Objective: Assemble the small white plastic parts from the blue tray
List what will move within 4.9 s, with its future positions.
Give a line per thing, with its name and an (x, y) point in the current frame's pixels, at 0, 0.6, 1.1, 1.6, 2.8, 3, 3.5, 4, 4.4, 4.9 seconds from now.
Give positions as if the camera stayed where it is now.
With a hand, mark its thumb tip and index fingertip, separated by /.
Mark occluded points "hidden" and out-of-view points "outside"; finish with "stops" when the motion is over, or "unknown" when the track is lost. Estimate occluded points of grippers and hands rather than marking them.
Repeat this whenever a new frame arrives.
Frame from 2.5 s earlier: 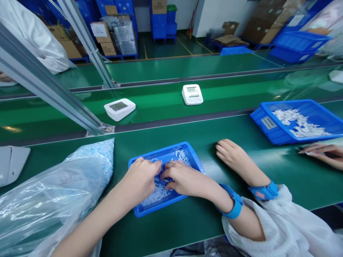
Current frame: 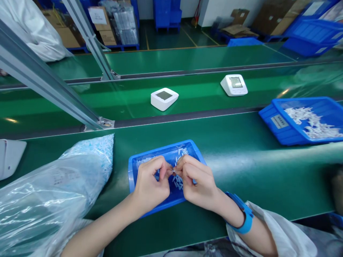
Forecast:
small white plastic part: (174, 171) (178, 168) (177, 172) (176, 171) (226, 169) (234, 169) stops
left hand: (164, 175)/(159, 180) (174, 167)/(177, 172) (171, 172)/(178, 178) (173, 169)/(178, 175) (159, 166)/(171, 166) (160, 176)/(168, 179) (163, 181)/(168, 184) (165, 165)/(168, 169) (165, 161)/(166, 164) (171, 161)/(173, 165)
right hand: (184, 173)/(190, 187) (185, 169)/(199, 188) (184, 174)/(199, 194) (183, 174)/(196, 195) (228, 135)/(226, 129) (184, 163)/(179, 168) (174, 175)/(173, 179) (175, 174)/(172, 176) (173, 161)/(167, 163) (177, 161)/(172, 168)

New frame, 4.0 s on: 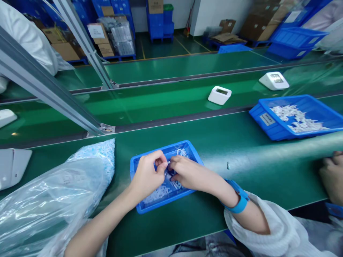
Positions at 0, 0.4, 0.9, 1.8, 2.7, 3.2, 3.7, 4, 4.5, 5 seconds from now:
left hand: (163, 164)/(166, 167) (164, 160)/(165, 162) (169, 159)/(171, 163) (169, 160)/(167, 169) (164, 166)/(163, 172) (168, 160)/(169, 166) (168, 160)/(171, 168) (165, 164)/(170, 175) (164, 164)/(170, 173) (165, 162)/(169, 167)
right hand: (173, 172)/(171, 175) (170, 159)/(166, 161) (174, 159)/(169, 165) (171, 159)/(172, 166) (172, 170)/(169, 173) (171, 159)/(166, 162) (176, 157)/(176, 165) (173, 162)/(176, 172) (171, 163)/(174, 172) (173, 162)/(170, 163)

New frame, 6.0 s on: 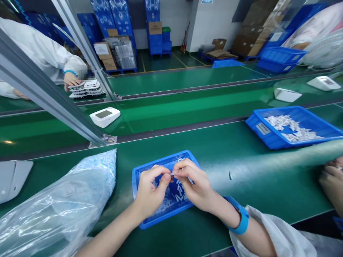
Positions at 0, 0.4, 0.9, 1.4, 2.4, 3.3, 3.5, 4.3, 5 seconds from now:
small white plastic part: (173, 174) (172, 177) (172, 173) (187, 158) (217, 159) stops
small white plastic part: hidden hidden hidden hidden hidden (173, 169) (173, 172) (173, 177) (176, 173)
left hand: (170, 173)/(172, 179) (170, 173)/(174, 184) (168, 172)/(174, 177) (168, 169)/(172, 164) (162, 175)/(171, 178) (174, 166)/(171, 180) (173, 169)/(172, 184) (172, 174)/(169, 189) (173, 173)/(173, 189)
right hand: (178, 174)/(175, 180) (175, 176)/(178, 184) (174, 171)/(175, 173) (192, 154)/(193, 158) (177, 167)/(171, 171) (176, 170)/(169, 170) (175, 170)/(177, 177) (178, 176)/(180, 186) (177, 172)/(182, 182)

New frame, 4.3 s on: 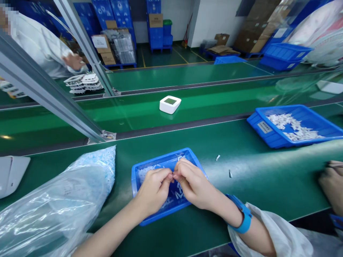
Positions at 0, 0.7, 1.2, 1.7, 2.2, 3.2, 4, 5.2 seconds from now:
left hand: (172, 172)/(170, 187) (174, 171)/(174, 186) (175, 173)/(173, 190) (175, 173)/(171, 190) (172, 170)/(172, 185) (173, 171)/(171, 186) (172, 173)/(174, 177) (171, 170)/(174, 177)
right hand: (179, 174)/(181, 184) (178, 170)/(183, 180) (176, 171)/(182, 183) (178, 178)/(180, 190) (177, 170)/(178, 178) (175, 176)/(175, 186) (178, 171)/(179, 178) (178, 170)/(177, 174)

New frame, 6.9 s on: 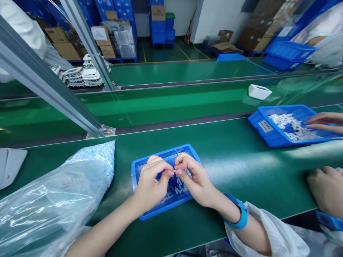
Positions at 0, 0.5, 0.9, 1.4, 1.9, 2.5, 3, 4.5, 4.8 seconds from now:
small white plastic part: (175, 171) (174, 167) (174, 170) (180, 160) (231, 144) stops
left hand: (173, 167)/(173, 177) (173, 165)/(173, 171) (171, 166)/(172, 174) (173, 165)/(174, 161) (164, 160)/(167, 159) (158, 172)/(165, 170) (160, 172)/(164, 170) (163, 172)/(167, 171) (166, 173)/(166, 171)
right hand: (176, 169)/(178, 176) (176, 167)/(177, 171) (177, 169)/(180, 177) (184, 158)/(186, 163) (198, 145)/(194, 147) (180, 162)/(178, 164) (178, 162)/(178, 167) (178, 163)/(172, 166) (174, 177)/(171, 180)

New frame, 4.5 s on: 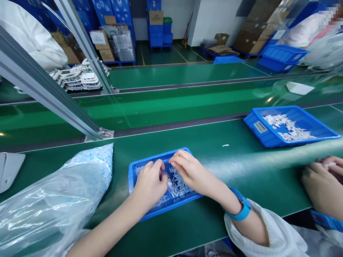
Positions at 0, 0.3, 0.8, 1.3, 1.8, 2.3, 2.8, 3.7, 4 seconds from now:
small white plastic part: hidden hidden (179, 162) (177, 170) (166, 172) (166, 170) (167, 170) (172, 172) (173, 174)
left hand: (160, 173)/(164, 173) (163, 175)/(163, 173) (163, 176)/(163, 173) (163, 175)/(163, 174) (166, 179)/(167, 172) (170, 174)/(166, 166) (164, 179)/(160, 169) (167, 172)/(169, 182) (169, 174)/(171, 183)
right hand: (174, 165)/(169, 167) (171, 179)/(168, 182) (184, 177)/(180, 186) (186, 185)/(181, 186) (172, 180)/(164, 180) (173, 172)/(167, 175) (172, 173)/(166, 174) (173, 171)/(173, 169) (176, 172)/(180, 176)

